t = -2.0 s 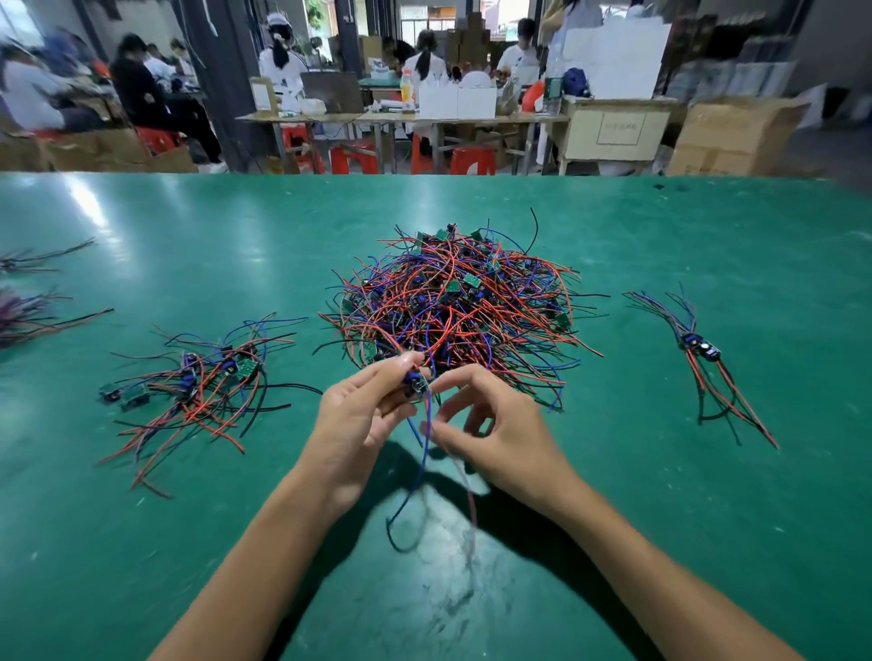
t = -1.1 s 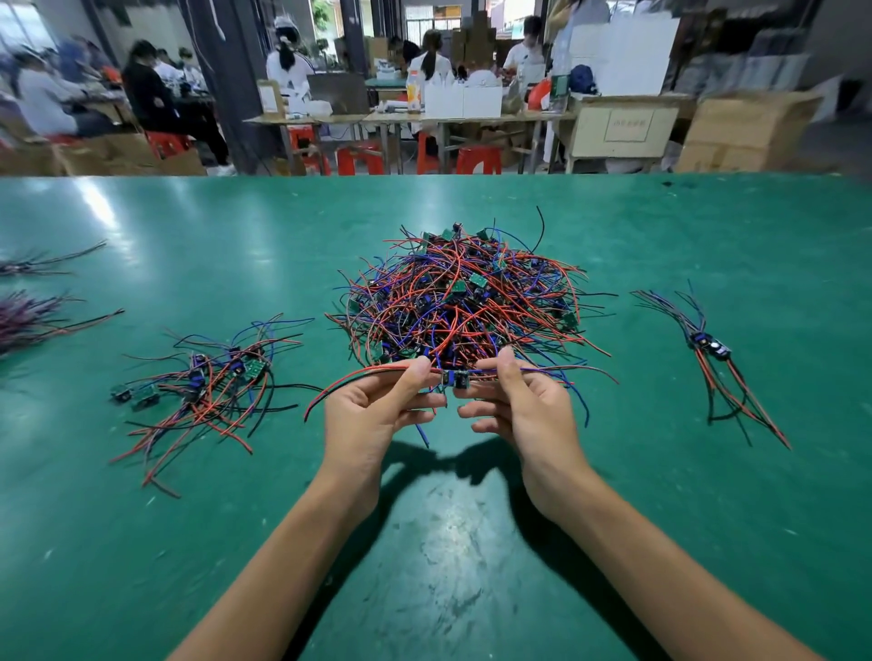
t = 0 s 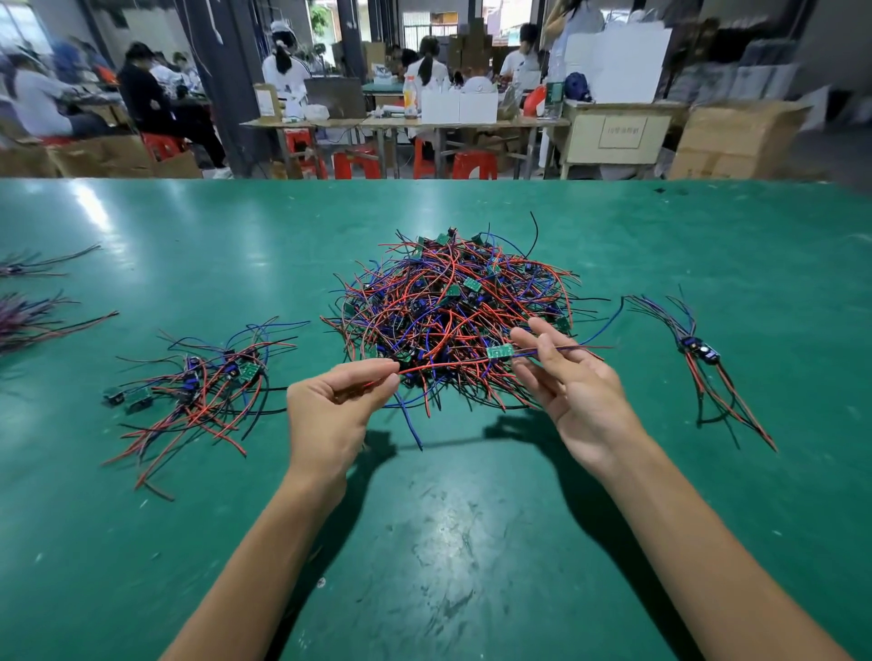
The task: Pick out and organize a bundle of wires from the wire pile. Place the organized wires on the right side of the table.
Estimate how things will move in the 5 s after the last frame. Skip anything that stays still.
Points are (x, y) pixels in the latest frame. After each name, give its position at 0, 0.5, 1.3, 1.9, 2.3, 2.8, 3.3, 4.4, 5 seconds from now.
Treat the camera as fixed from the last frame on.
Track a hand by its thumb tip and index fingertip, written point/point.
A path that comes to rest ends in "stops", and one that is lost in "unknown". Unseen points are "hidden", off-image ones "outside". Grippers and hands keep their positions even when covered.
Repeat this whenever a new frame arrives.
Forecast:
small circuit board with red, black, blue and pink wires: (500, 352) (543, 363) (635, 358) (710, 353) stops
small dark circuit board: hidden hidden hidden hidden hidden (557, 327) (526, 334) hidden hidden
left hand: (399, 383)/(393, 363) (416, 379)/(413, 360) (389, 390)/(413, 375) (387, 392)/(415, 381) (392, 395)/(422, 385) (399, 397)/(428, 392) (451, 396)/(463, 388) (235, 349)/(208, 361) (378, 354)/(365, 364)
right hand: (536, 338)/(527, 324) (583, 313)/(552, 315) (645, 323)/(675, 307) (550, 326)/(561, 318) (560, 324)/(561, 323) (545, 326)/(558, 322) (512, 341)/(515, 326) (470, 410)/(464, 372) (436, 438)/(439, 439)

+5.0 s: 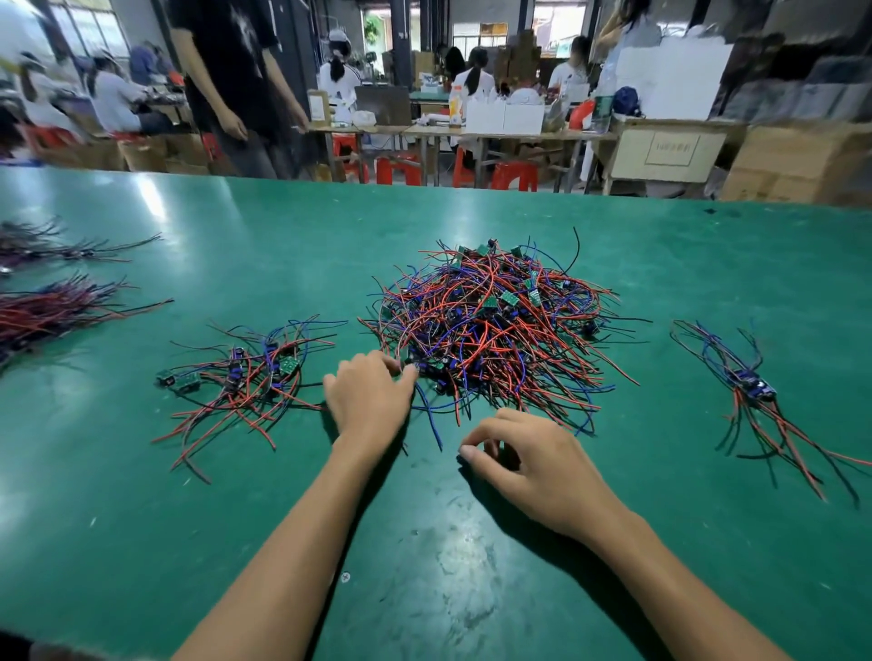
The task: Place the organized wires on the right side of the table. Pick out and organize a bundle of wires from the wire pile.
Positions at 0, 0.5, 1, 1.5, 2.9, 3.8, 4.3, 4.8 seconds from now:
small circuit board with blue and pink leads: hidden (410, 362) (430, 395) (498, 433) (532, 379) hidden hidden hidden
left hand: (412, 359)/(398, 367) (425, 359)/(408, 356) (445, 375)/(456, 377) (499, 456)/(515, 455) (491, 411)/(512, 407) (356, 331)/(351, 321) (429, 356)/(429, 364) (401, 331)/(416, 349)
right hand: (465, 448)/(467, 449) (472, 439)/(474, 444) (481, 428)/(478, 438) (509, 384)/(487, 387) (555, 368)/(545, 369) (516, 406)/(506, 402) (512, 416)/(503, 416) (509, 399)/(493, 392)

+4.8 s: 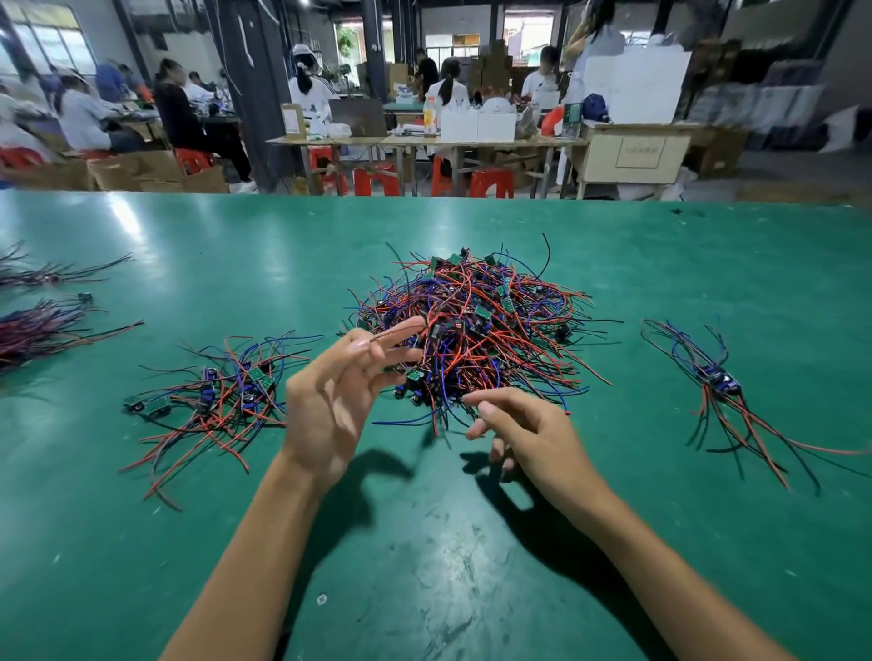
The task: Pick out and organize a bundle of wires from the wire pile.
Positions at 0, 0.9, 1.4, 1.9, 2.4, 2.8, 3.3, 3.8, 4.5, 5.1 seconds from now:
small green circuit board with wires: (413, 377) (490, 401) (457, 373) (478, 384) (486, 400) (513, 382) (538, 363) (503, 382) (261, 356) hidden
left hand: (369, 345)/(383, 362) (484, 399)/(484, 392) (455, 384)/(446, 353) (465, 387)/(466, 359) (474, 405)/(450, 355) (460, 392)/(461, 361) (398, 341)/(415, 366) (478, 388)/(488, 401) (266, 364)/(265, 354) (457, 389)/(458, 382)
right hand: (482, 407)/(466, 401) (494, 401)/(468, 375) (505, 390)/(495, 404) (496, 398)/(496, 383) (491, 392)/(482, 386) (512, 373)/(509, 367) (538, 355)/(526, 348) (512, 372)/(493, 364) (526, 372)/(517, 363) (521, 407)/(504, 399)

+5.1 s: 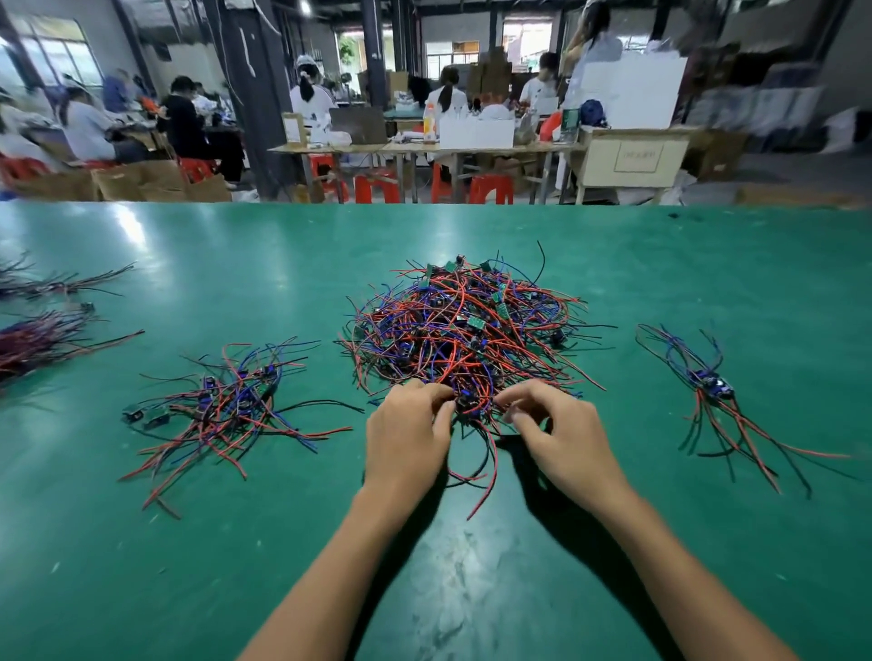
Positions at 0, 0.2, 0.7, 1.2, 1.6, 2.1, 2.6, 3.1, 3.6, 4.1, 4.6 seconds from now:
tiny black circuit board: hidden hidden (489, 389) (292, 330) hidden hidden hidden hidden hidden hidden hidden
small circuit board with red, black, blue and pink wires: (470, 406) (468, 406) (477, 411) (470, 415) (494, 421) (447, 409) (452, 411) (474, 432) (465, 433) (451, 420) (463, 406)
left hand: (450, 397)/(451, 390) (430, 395)/(444, 389) (461, 395)/(474, 380) (274, 358)/(284, 332) (356, 379)/(361, 368) (449, 410)/(439, 380) (440, 403)/(447, 385) (467, 438)/(471, 398) (468, 419)/(477, 421) (441, 399)/(440, 404) (449, 401)/(431, 401)
right hand: (513, 414)/(496, 407) (523, 387)/(513, 369) (482, 400)/(483, 402) (481, 416)/(476, 405) (517, 451)/(499, 415) (466, 437)/(482, 389) (501, 409)/(495, 379) (487, 413)/(456, 388) (471, 430)/(441, 403) (437, 466)/(462, 415) (480, 391)/(477, 406)

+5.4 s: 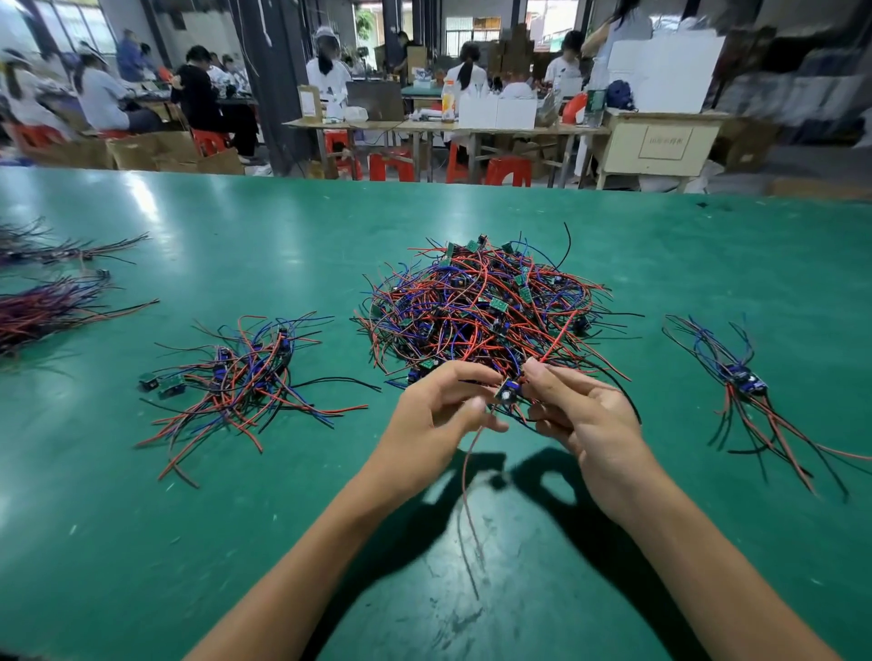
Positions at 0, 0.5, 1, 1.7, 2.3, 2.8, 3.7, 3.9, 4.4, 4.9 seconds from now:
small circuit board with red, black, blue and pink wires: (510, 393) (496, 418) (498, 435) (493, 437) (474, 444) (470, 449) (487, 472) (495, 477) (466, 449) (474, 464)
left hand: (483, 401)/(495, 379) (495, 408)/(509, 401) (503, 412)/(507, 407) (496, 413)/(521, 424) (501, 400)/(506, 412) (502, 408)/(505, 417) (523, 439)/(531, 458) (527, 453)/(537, 473) (497, 423)/(514, 432) (518, 448)/(522, 463)
right hand: (530, 366)/(521, 374) (497, 387)/(498, 395) (509, 380)/(507, 388) (512, 389)/(499, 387) (523, 363)/(517, 394) (517, 374)/(491, 379) (553, 379)/(530, 382) (579, 378)/(557, 374) (550, 366)/(519, 364) (556, 377)/(534, 375)

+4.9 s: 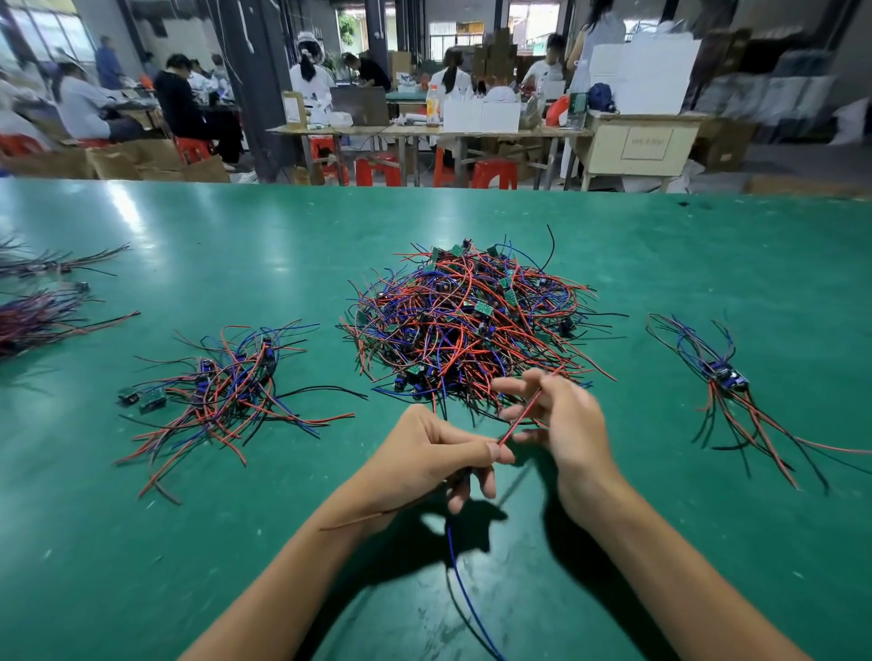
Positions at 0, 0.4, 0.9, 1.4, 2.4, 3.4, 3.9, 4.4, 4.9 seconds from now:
small circuit board with red, black, blue and pink wires: (461, 470) (446, 446) (450, 445) (440, 404) (477, 389) (489, 395) (483, 392) (488, 393) (511, 376)
left hand: (503, 452)/(508, 467) (481, 427)/(496, 442) (483, 423)/(498, 439) (443, 366)/(466, 363) (451, 379)/(456, 371) (467, 389)/(470, 383) (459, 381)/(463, 374) (454, 372)/(465, 367) (390, 345)/(387, 340)
right hand: (541, 380)/(518, 378) (550, 351)/(534, 345) (559, 346)/(552, 332) (454, 439)/(452, 396) (504, 383)/(494, 376) (530, 370)/(517, 357) (533, 362)/(503, 364) (522, 363)/(524, 355) (544, 357)/(548, 357)

